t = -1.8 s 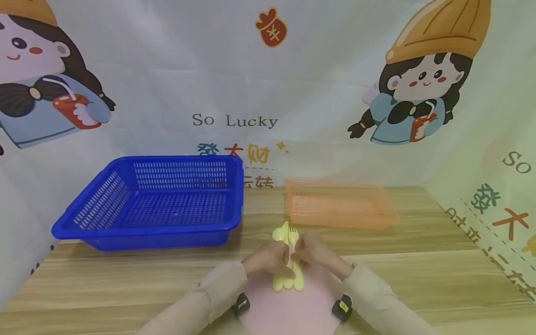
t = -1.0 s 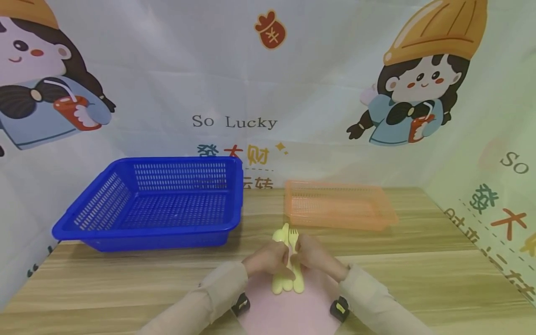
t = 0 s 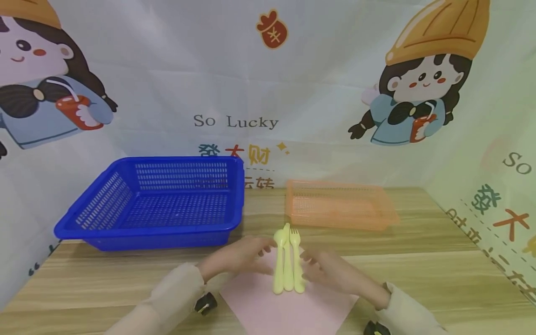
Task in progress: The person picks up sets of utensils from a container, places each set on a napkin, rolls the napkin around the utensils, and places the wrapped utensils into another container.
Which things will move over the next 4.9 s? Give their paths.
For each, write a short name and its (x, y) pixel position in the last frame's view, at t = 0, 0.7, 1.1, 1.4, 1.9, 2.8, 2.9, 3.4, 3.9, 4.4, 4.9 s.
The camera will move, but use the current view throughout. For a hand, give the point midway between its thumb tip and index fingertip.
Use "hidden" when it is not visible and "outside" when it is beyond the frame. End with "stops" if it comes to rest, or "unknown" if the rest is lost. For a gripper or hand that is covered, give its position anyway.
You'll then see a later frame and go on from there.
pink napkin: (289, 298) (289, 298) (289, 298) (289, 298) (290, 298) (290, 290) (290, 291) (289, 272) stops
left hand: (268, 252) (244, 304) (249, 311) (250, 312) (246, 308) (242, 293) (240, 289) (237, 273) (235, 271) (262, 272) unknown
right hand: (294, 259) (305, 307) (306, 311) (303, 311) (303, 311) (310, 295) (310, 294) (314, 277) (318, 264) stops

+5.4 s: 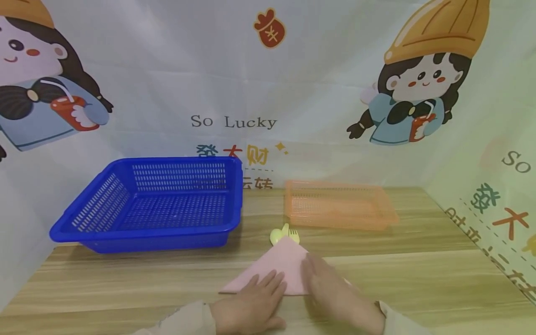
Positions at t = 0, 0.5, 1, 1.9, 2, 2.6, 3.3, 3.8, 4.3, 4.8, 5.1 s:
left hand: (279, 294) (286, 293) (290, 294) (293, 297) unknown
right hand: (300, 267) (288, 291) (297, 287) (307, 293) (309, 292) (328, 294) (289, 280) (276, 298) stops

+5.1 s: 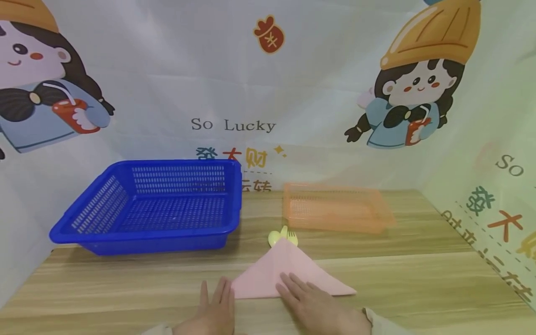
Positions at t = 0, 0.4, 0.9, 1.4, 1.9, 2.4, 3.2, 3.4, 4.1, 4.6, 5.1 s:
left hand: (235, 299) (271, 301) (284, 296) (292, 295) (297, 296) (298, 296) (298, 297) (297, 297) (295, 297) stops
right hand: (272, 300) (274, 300) (290, 303) (296, 305) (301, 285) (303, 271) (308, 277) (306, 278) (302, 269) (299, 269) (295, 265)

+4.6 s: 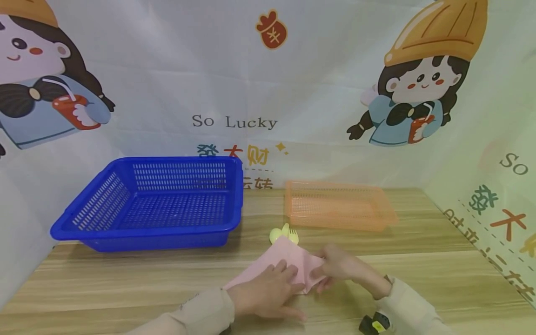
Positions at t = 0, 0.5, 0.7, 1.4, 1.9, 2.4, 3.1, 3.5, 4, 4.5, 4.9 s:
left hand: (296, 295) (295, 292) (292, 284) (281, 262) (281, 262) (271, 274) (258, 278) (256, 279) (258, 275) (271, 280) (275, 284)
right hand: (301, 267) (296, 263) (292, 262) (282, 266) (273, 274) (275, 276) (275, 288) (278, 290) (280, 294) (279, 289) (282, 289)

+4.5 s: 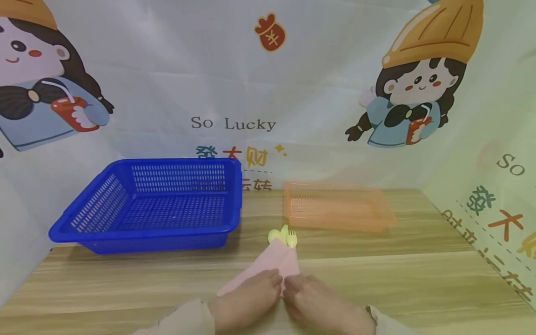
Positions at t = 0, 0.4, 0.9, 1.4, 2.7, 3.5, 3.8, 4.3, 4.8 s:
left hand: (270, 281) (274, 286) (280, 293) (282, 292) (282, 296) (273, 292) (260, 296) (257, 294) (253, 288)
right hand: (278, 290) (281, 290) (285, 293) (288, 302) (291, 267) (279, 288) (276, 293) (272, 300) (272, 299)

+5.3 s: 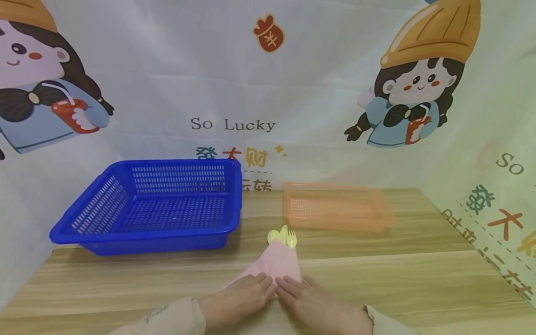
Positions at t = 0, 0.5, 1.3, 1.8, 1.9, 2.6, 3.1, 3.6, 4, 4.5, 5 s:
left hand: (258, 284) (263, 283) (264, 282) (264, 284) (265, 284) (271, 285) (277, 283) (269, 270) (271, 278) (276, 278) (281, 279)
right hand: (273, 299) (277, 291) (274, 287) (279, 286) (279, 286) (281, 280) (281, 282) (278, 279) (280, 279) (282, 279) (282, 269)

